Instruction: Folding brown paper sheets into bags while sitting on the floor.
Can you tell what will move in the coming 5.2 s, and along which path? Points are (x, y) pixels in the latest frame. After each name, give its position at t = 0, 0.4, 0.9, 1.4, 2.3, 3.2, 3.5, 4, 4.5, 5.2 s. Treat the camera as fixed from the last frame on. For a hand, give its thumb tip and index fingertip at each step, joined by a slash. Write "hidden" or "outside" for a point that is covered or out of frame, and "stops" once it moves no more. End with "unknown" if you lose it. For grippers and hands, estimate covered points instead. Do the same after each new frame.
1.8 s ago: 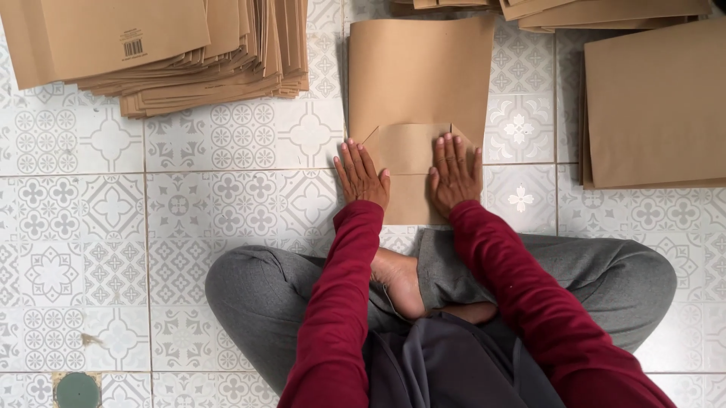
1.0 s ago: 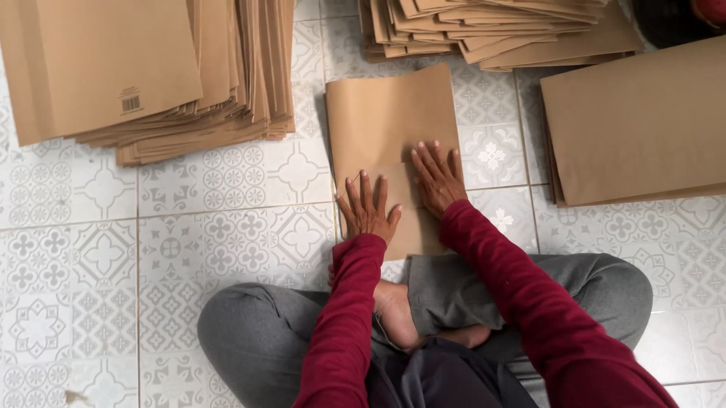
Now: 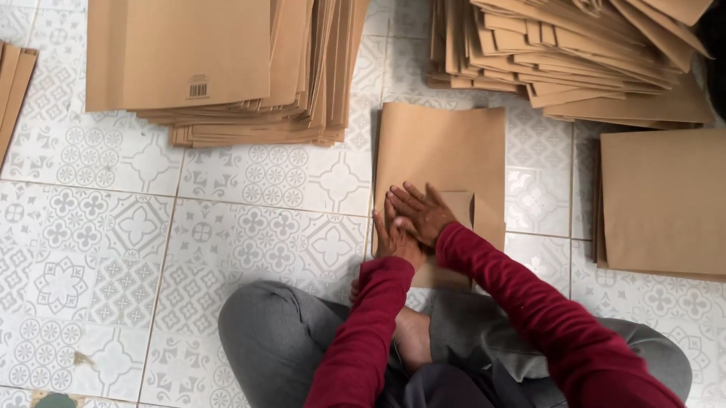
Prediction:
brown paper bag: (440, 193) (443, 193) (444, 194) (447, 198) (437, 193) (446, 209) (445, 209) (449, 207) (453, 202) (460, 190)
left hand: (431, 234)/(418, 204) (435, 236)/(416, 204) (434, 238)/(427, 208) (436, 243)/(429, 221) (430, 237)/(424, 206) (410, 249)/(407, 252) (421, 269)/(414, 245) (429, 271)/(430, 244) (400, 263)/(407, 234) (407, 257)/(403, 255)
right hand: (396, 218)/(390, 196) (391, 171)/(388, 152) (385, 143)/(380, 125) (391, 208)/(376, 195) (480, 221)/(480, 192) (504, 255)/(499, 253) (470, 252)/(465, 239) (444, 268)/(442, 241) (493, 301)/(481, 256) (496, 269)/(501, 267)

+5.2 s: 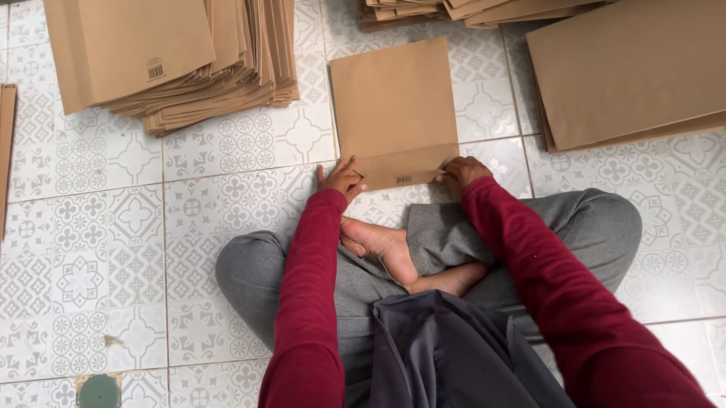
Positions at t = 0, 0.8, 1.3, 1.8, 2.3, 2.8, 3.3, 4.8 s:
left hand: (366, 186)/(364, 187) (373, 180)/(370, 164) (392, 172)/(389, 149) (392, 176)/(387, 152) (393, 174)/(386, 151) (397, 175)/(381, 147) (421, 184)/(425, 177) (422, 164)/(422, 171)
right hand: (444, 179)/(448, 176) (429, 172)/(439, 155) (396, 170)/(395, 145) (446, 184)/(440, 159) (478, 184)/(466, 177) (452, 173)/(460, 174) (465, 173)/(468, 173) (462, 175)/(463, 175)

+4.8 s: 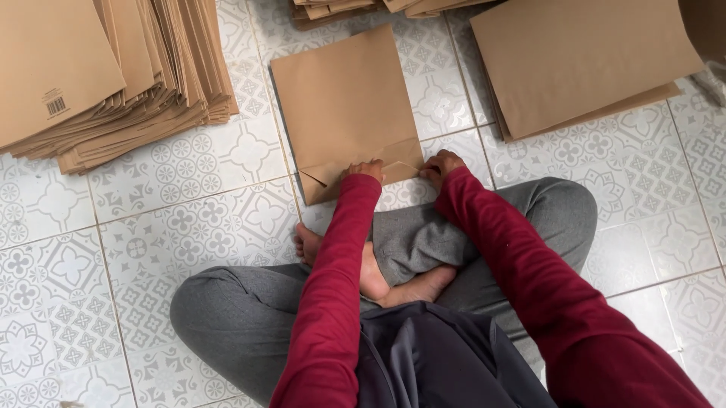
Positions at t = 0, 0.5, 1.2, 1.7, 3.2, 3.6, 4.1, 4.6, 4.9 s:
brown paper bag: (346, 113) (345, 98) (340, 101) (345, 120) (406, 95) (403, 95) (404, 100) (424, 55) (508, 37)
left hand: (380, 161)/(382, 168) (379, 158)/(379, 135) (345, 170)/(342, 144) (330, 183)/(297, 172) (390, 195)/(390, 206) (405, 211)/(393, 199) (304, 196)/(239, 191) (343, 218)/(323, 205) (368, 220)/(368, 216)
right hand: (422, 169)/(423, 168) (426, 158)/(437, 156) (381, 153)/(373, 129) (379, 163)/(374, 139) (395, 154)/(393, 172) (407, 156)/(404, 167) (453, 172)/(452, 164) (454, 155)/(455, 133) (456, 153)/(457, 131)

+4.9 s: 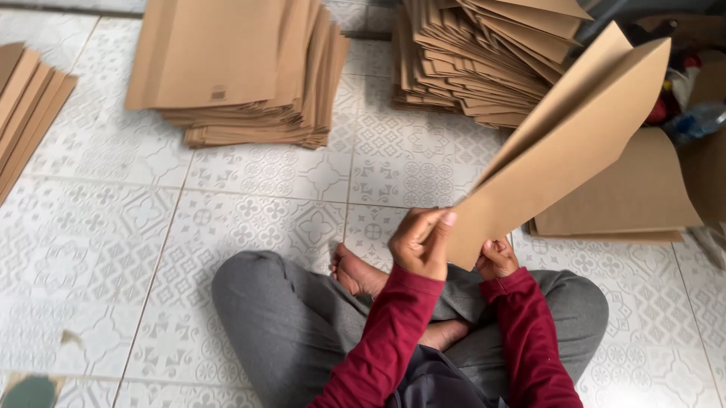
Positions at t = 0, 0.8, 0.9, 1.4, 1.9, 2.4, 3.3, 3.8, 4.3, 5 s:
brown paper bag: (550, 153) (611, 187) (601, 187) (614, 184) (624, 182) stops
brown paper sleeve with barcode: (206, 45) (206, 45) (206, 45) (206, 45) (206, 45) (206, 45) (272, 32) (443, 109) (430, 156) (455, 185)
left hand: (452, 214)/(452, 213) (545, 167)/(523, 147) (529, 177)/(509, 153) (539, 180)/(525, 148) (529, 163)/(509, 134) (249, 132)/(230, 107) (186, 66)/(148, 22) (436, 278)/(465, 171) (471, 261)/(448, 171) (475, 255)/(454, 173)
right hand: (488, 243)/(492, 226) (571, 244)/(620, 254) (562, 246)/(605, 254) (552, 243)/(592, 254) (580, 228)/(633, 237) (325, 125)/(307, 106) outside (467, 21)/(461, 27) (431, 87)/(436, 57) (486, 179)/(462, 129)

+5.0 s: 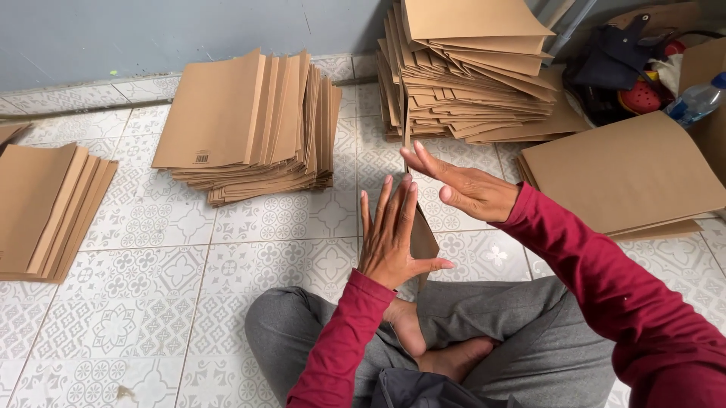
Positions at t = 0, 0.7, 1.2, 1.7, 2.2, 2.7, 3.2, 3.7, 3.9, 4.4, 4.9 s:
brown paper sleeve with barcode: (415, 198) (419, 183) (426, 169) (429, 165) (426, 177) (480, 166) (458, 191) (471, 183) (473, 182) (441, 189) (417, 212)
left hand: (455, 266)/(416, 187) (450, 263)/(419, 192) (408, 211)/(395, 199) (429, 197)/(419, 192) (433, 209)/(426, 195) (450, 240)/(441, 231) (461, 237)/(454, 231) (466, 217)/(466, 205) (463, 219)/(466, 199) (447, 243)/(445, 240) (444, 262)/(447, 259)
right hand: (441, 189)/(412, 144) (458, 225)/(431, 180) (464, 188)/(466, 173) (450, 228)/(446, 186) (472, 216)/(465, 208) (489, 233)/(486, 231) (504, 255)/(496, 247) (506, 230)/(503, 205) (504, 225)/(502, 200) (528, 183)/(502, 182) (415, 160)/(416, 157)

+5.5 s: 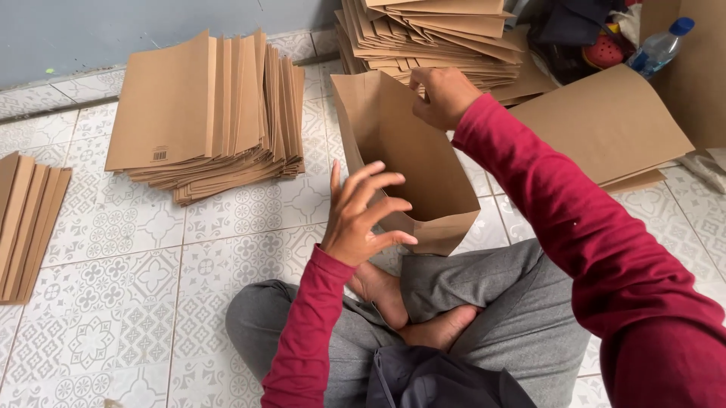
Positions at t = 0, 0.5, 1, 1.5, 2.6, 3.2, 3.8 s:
brown paper sleeve with barcode: (406, 164) (422, 148) (414, 162) (424, 156) (413, 157) (396, 153) (380, 153)
left hand: (417, 236)/(405, 217) (409, 237)/(412, 240) (412, 226)/(400, 220) (431, 207)/(423, 205) (427, 223)/(422, 197) (418, 214)/(417, 212) (411, 213)/(412, 216)
right hand: (420, 105)/(418, 94) (451, 88)/(416, 43) (472, 233)/(455, 210) (471, 209)/(471, 212) (453, 218)/(456, 193) (443, 215)/(441, 209) (436, 209)/(440, 208)

